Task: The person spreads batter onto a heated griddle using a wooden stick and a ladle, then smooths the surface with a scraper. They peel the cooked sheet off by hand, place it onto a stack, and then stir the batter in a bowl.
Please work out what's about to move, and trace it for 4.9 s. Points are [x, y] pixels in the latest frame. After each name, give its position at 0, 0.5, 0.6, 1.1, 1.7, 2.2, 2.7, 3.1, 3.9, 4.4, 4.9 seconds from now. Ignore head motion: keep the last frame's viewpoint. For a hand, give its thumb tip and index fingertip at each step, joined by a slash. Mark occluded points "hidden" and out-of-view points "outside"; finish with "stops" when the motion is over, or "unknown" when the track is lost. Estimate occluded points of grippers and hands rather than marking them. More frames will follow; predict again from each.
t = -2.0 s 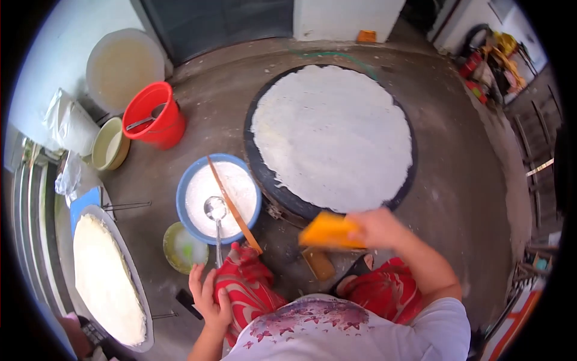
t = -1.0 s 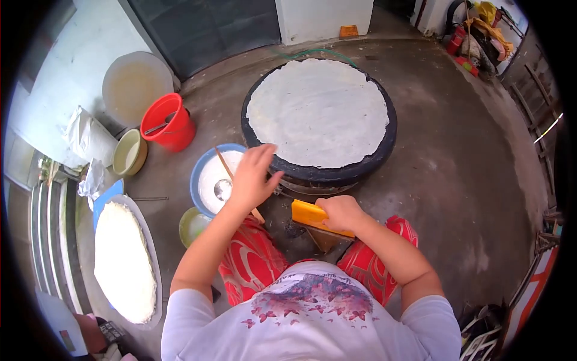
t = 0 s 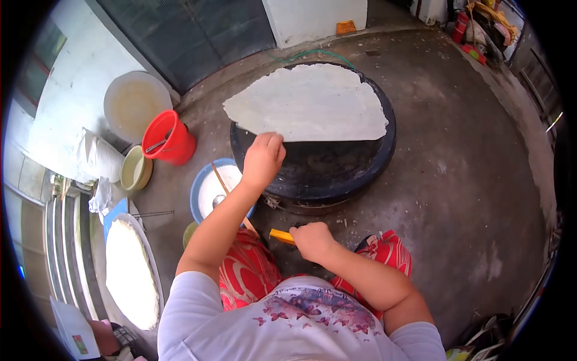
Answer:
orange plastic scraper: [285, 237] [284, 238] [286, 232] [297, 214] [133, 158] [142, 280] [172, 259] [165, 258] [124, 245] stops
large round cooked white sheet: [308, 106] [301, 145] [301, 144] [232, 136] [136, 170] [106, 268] [133, 277] stops
long flat wooden stick: [226, 190] [226, 190] [226, 190] [226, 190] [226, 190] [226, 190] [226, 190] [226, 190] [226, 190] [238, 195] [221, 193]
long-handled metal ladle: [219, 202] [219, 202] [219, 202] [219, 202] [219, 202] [219, 202] [219, 202] [219, 202] [219, 202] [219, 202] [222, 224]
left hand: [280, 145]/[280, 140] [247, 171]/[237, 175] [242, 169]/[237, 175] [164, 102]/[166, 99] [60, 192]/[59, 185] [109, 323]/[103, 316] [146, 326]/[142, 321] [147, 327]/[143, 322] [131, 254]/[130, 253] [162, 263]/[160, 257] [220, 235]/[229, 237]
right hand: [301, 240]/[298, 236] [300, 244]/[298, 235] [302, 232]/[299, 222] [304, 163]/[307, 148] [99, 135]/[100, 127] [121, 257]/[115, 253] [153, 241]/[157, 236] [162, 249]/[166, 252] [208, 212]/[211, 208] [248, 228]/[261, 218] [252, 224]/[252, 223]

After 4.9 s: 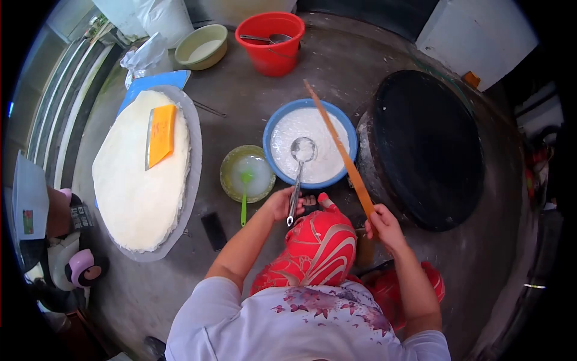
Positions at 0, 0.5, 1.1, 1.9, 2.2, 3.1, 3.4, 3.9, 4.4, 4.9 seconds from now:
long flat wooden stick: [343, 153] [390, 163] [392, 169] [393, 169] [394, 167] [397, 159] [391, 156] [441, 165] [430, 140] [427, 142]
long-handled metal ladle: [298, 175] [302, 169] [309, 158] [303, 158] [305, 148] [305, 163] [297, 142] [365, 99] [387, 107] [388, 107]
left hand: [292, 187]/[301, 195] [288, 185]/[284, 186] [295, 174]/[291, 178] [299, 175]/[305, 182] [297, 176]/[293, 176] [293, 182]/[304, 188] [287, 175]/[298, 178] [369, 127]/[377, 133] [392, 133]/[397, 133] [394, 132]/[397, 131]
right hand: [371, 213]/[368, 212] [402, 232]/[400, 233] [405, 240]/[403, 240] [404, 242]/[403, 240] [405, 242]/[405, 240] [409, 236]/[404, 235] [416, 235]/[411, 229] [446, 238]/[453, 221] [449, 199]/[453, 180] [443, 191]/[447, 173]

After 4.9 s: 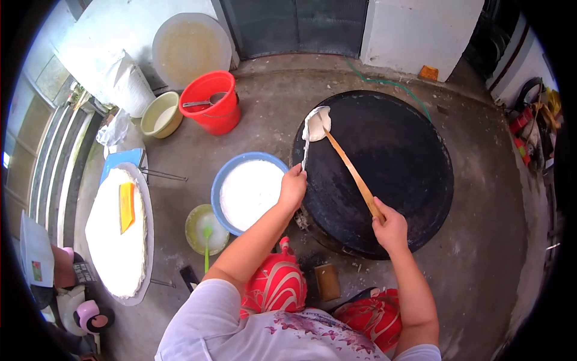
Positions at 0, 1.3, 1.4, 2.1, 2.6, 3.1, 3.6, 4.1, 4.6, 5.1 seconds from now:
long flat wooden stick: [351, 169] [361, 144] [351, 145] [357, 148] [382, 126] [395, 140] [385, 147] [418, 148] [411, 154] [428, 157]
long-handled metal ladle: [307, 143] [247, 201] [246, 205] [243, 212] [244, 212] [243, 212] [244, 213] [242, 213] [238, 210] [227, 204]
left hand: [305, 171]/[311, 169] [241, 216]/[252, 210] [239, 224]/[250, 218] [240, 229]/[247, 224] [240, 229]/[247, 224] [239, 228]/[246, 223] [239, 227]/[246, 223] [238, 226]/[246, 222] [236, 225]/[243, 221] [223, 222]/[232, 215]
right hand: [378, 218]/[378, 198] [374, 183]/[375, 166] [365, 186]/[367, 170] [367, 178]/[373, 163] [385, 165]/[389, 151] [392, 177]/[401, 161] [386, 189]/[397, 169] [408, 185]/[421, 170] [400, 195]/[415, 178] [428, 211]/[432, 200]

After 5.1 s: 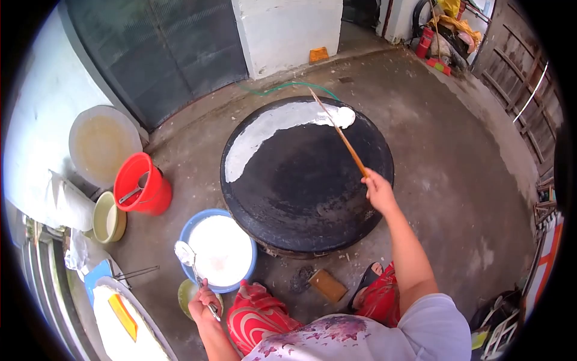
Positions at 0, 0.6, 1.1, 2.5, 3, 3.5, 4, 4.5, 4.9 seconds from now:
long flat wooden stick: [341, 134] [352, 144] [346, 147] [308, 172] [285, 188] [285, 206] [289, 247] [232, 219] [236, 239]
long-handled metal ladle: [195, 273] [211, 269] [211, 272] [207, 277] [205, 279] [201, 284] [196, 289] [194, 292] [192, 293]
left hand: [200, 289]/[203, 281] [214, 287]/[221, 277] [213, 288]/[221, 280] [211, 293]/[219, 286] [210, 296]/[218, 288] [205, 298]/[213, 291] [201, 302]/[209, 295] [199, 305]/[206, 298] [197, 307]/[205, 300]
right hand: [368, 180]/[367, 168] [370, 160]/[366, 156] [362, 168]/[360, 163] [342, 191]/[339, 184] [315, 204]/[311, 196] [323, 222]/[319, 213] [322, 282]/[320, 266] [242, 247]/[240, 223] [246, 265]/[247, 241]

